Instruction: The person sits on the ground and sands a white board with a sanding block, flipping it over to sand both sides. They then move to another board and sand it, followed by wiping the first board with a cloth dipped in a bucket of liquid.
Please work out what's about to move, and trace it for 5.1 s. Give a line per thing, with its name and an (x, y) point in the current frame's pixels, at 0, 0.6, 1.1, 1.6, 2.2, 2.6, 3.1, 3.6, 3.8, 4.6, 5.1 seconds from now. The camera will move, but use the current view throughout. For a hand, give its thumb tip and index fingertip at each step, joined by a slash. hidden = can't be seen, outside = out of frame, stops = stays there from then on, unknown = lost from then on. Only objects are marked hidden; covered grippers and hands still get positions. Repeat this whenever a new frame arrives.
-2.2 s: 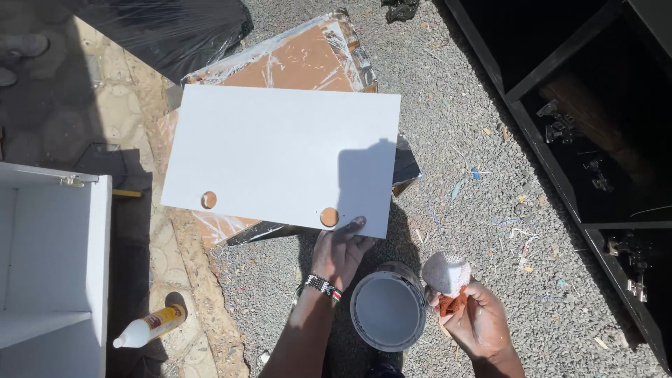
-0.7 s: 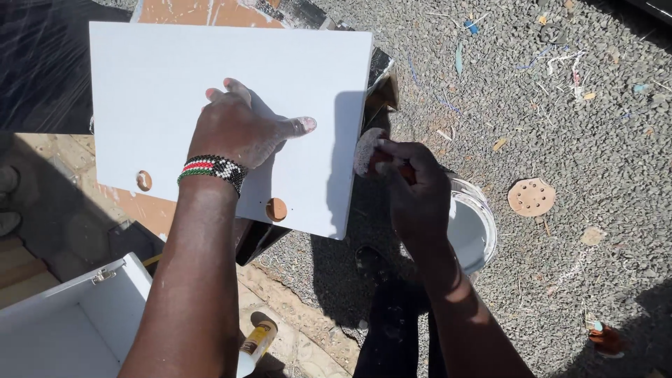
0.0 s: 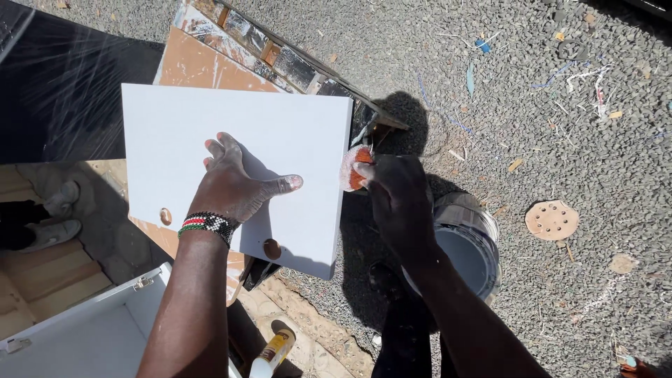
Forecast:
white board with two hinge holes: (239, 173) (239, 169) (239, 169) (235, 184) (243, 194) (240, 192) (238, 182) (239, 188) (239, 191) (238, 195) (245, 197)
paint-covered orange cloth pad: (357, 168) (345, 299) (435, 37) (389, 190) (371, 211) (340, 279) (354, 153) (337, 348) (401, 235) (388, 155) (358, 247)
left hand: (301, 182)/(218, 133) (299, 181)/(218, 132) (304, 179)/(225, 133) (300, 195)/(227, 140) (311, 203)/(225, 157) (301, 198)/(217, 151) (308, 200)/(220, 153) (308, 201)/(220, 152) (308, 203)/(219, 152) (299, 200)/(217, 152) (300, 203)/(219, 152)
right hand: (374, 176)/(362, 167) (352, 309)/(349, 293) (441, 52)/(429, 56) (399, 194)/(390, 201) (377, 225)/(383, 208) (351, 291)/(347, 283) (362, 155)/(363, 148) (351, 343)/(346, 320) (417, 243)/(415, 221) (400, 166)/(395, 139) (367, 245)/(354, 234)

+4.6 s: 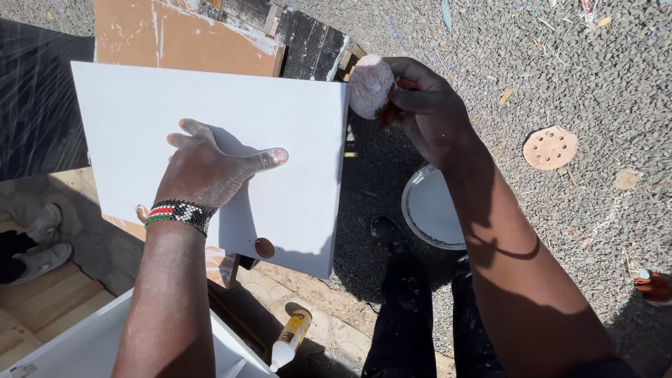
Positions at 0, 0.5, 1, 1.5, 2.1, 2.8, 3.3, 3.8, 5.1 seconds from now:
paint-covered orange cloth pad: (374, 89) (357, 200) (348, 217) (346, 222) (340, 225) (375, 109) (351, 206) (354, 282) (349, 269)
right hand: (389, 98)/(378, 71) (367, 195)/(351, 188) (351, 208)/(330, 196) (353, 221)/(333, 209) (349, 246)/(345, 232) (388, 103)/(377, 81) (353, 207)/(331, 194) (362, 270)/(349, 266) (351, 257)/(346, 270)

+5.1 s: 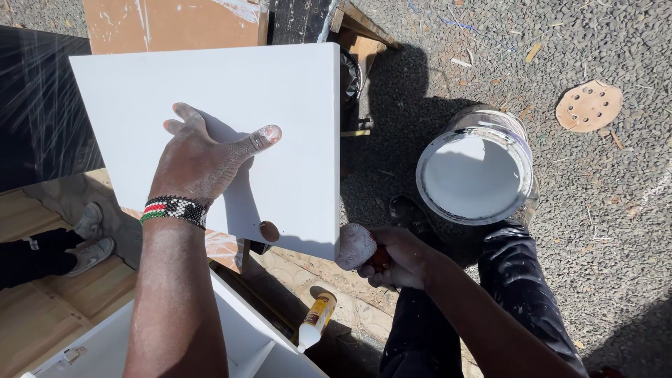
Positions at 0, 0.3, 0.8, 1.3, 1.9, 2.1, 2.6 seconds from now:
white board with two hinge holes: (216, 145) (215, 147) (215, 147) (209, 136) (210, 146) (214, 143) (199, 140)
paint-covered orange cloth pad: (358, 248) (362, 229) (373, 41) (462, 140) (479, 188) (422, 214) (418, 222)
left hand: (277, 132)/(175, 104) (277, 133)/(176, 103) (281, 132)/(178, 105) (282, 138)/(223, 110) (233, 216)/(237, 232) (231, 213)/(239, 226) (208, 204)/(249, 183)
right hand: (360, 236)/(356, 249) (363, 213)/(365, 224) (383, 35)/(368, 39) (487, 145)/(463, 139) (490, 162)/(447, 161) (446, 201)/(418, 183) (424, 248)/(409, 202)

